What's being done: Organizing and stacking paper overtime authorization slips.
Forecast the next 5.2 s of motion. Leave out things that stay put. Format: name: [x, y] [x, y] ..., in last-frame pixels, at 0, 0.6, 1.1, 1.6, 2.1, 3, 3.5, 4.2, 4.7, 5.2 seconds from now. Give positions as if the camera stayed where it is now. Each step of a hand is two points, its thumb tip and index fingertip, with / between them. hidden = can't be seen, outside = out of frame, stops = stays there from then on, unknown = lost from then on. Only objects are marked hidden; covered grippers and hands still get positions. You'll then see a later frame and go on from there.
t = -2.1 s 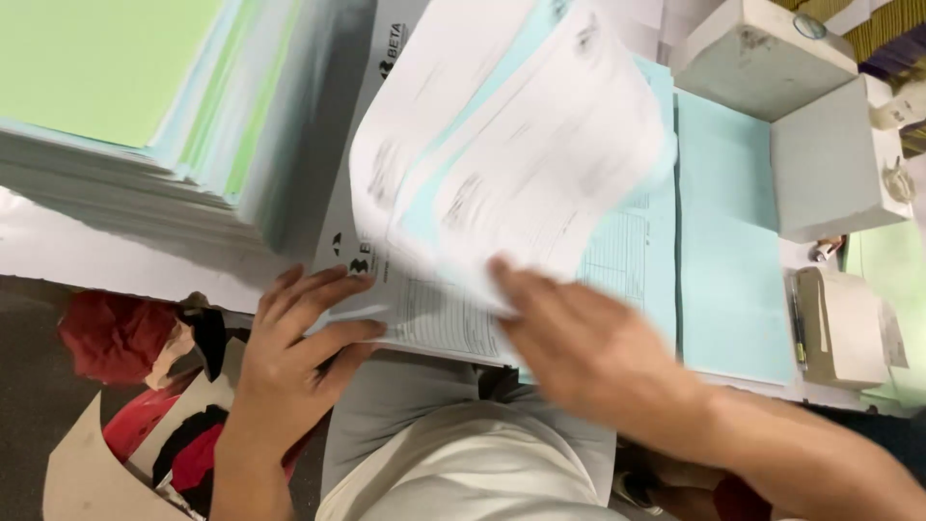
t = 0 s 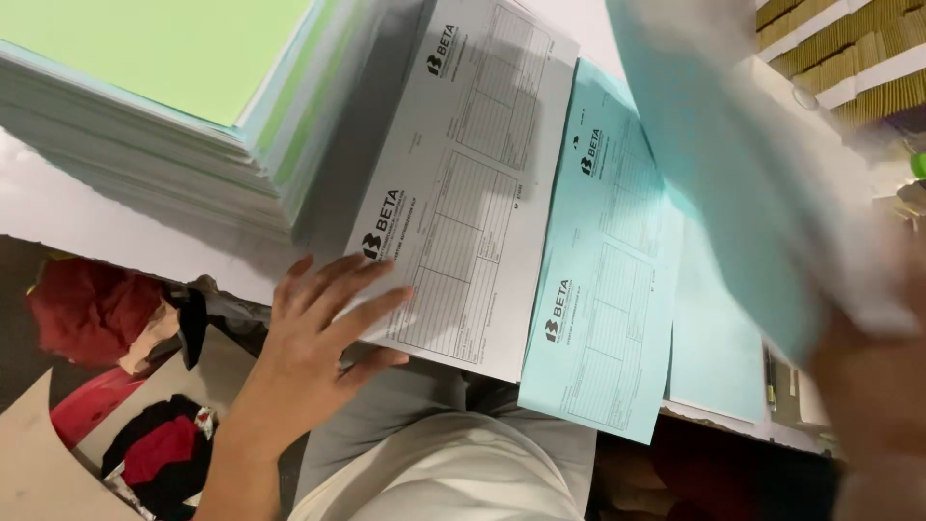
bundle of white and blue overtime slips: [752, 166] [495, 196] [514, 202] [628, 218] [638, 238] [504, 191] [578, 239] [598, 231] [638, 223] [705, 210]
left hand: [404, 359]/[405, 296] [388, 357]/[346, 257] [415, 358]/[389, 273] [378, 355]/[393, 336] [381, 356]/[404, 331] [402, 348]/[392, 306] [388, 319]/[341, 248] [404, 324]/[392, 270] [492, 267]/[439, 149] [490, 98]/[421, 5]
right hand: [740, 304]/[778, 260] [480, 362]/[486, 350] [537, 305]/[559, 281] [664, 365]/[662, 311] [633, 407]/[638, 402] [516, 369]/[524, 353] [587, 434]/[589, 413] [586, 388]/[591, 371] unknown

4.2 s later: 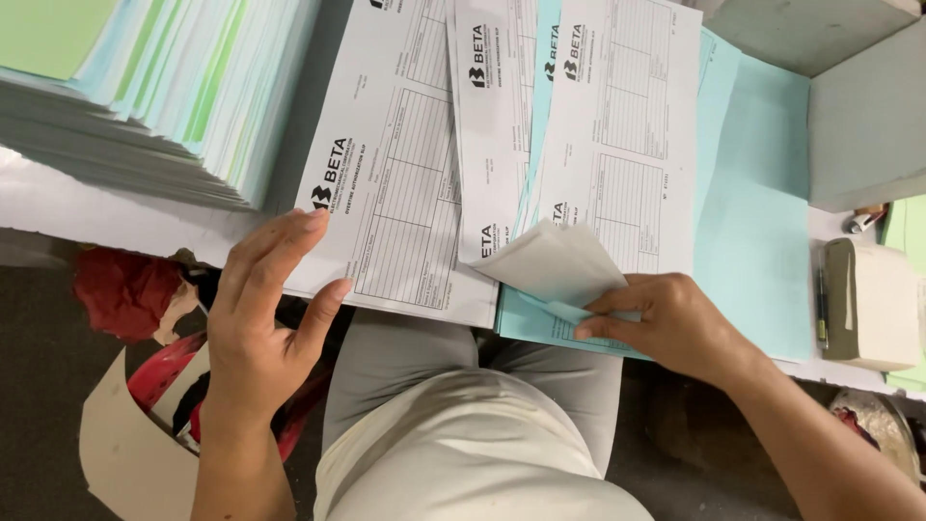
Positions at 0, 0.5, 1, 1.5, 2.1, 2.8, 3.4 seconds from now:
bundle of white and blue overtime slips: [579, 159] [606, 140] [655, 105] [608, 119] [641, 125] [596, 154] [596, 182]
left hand: [349, 278]/[315, 223] [429, 208]/[340, 83] [337, 2]/outside [336, 161]/[212, 89] [370, 205]/[320, 151] [330, 222]/[307, 186] [347, 238]/[318, 196]

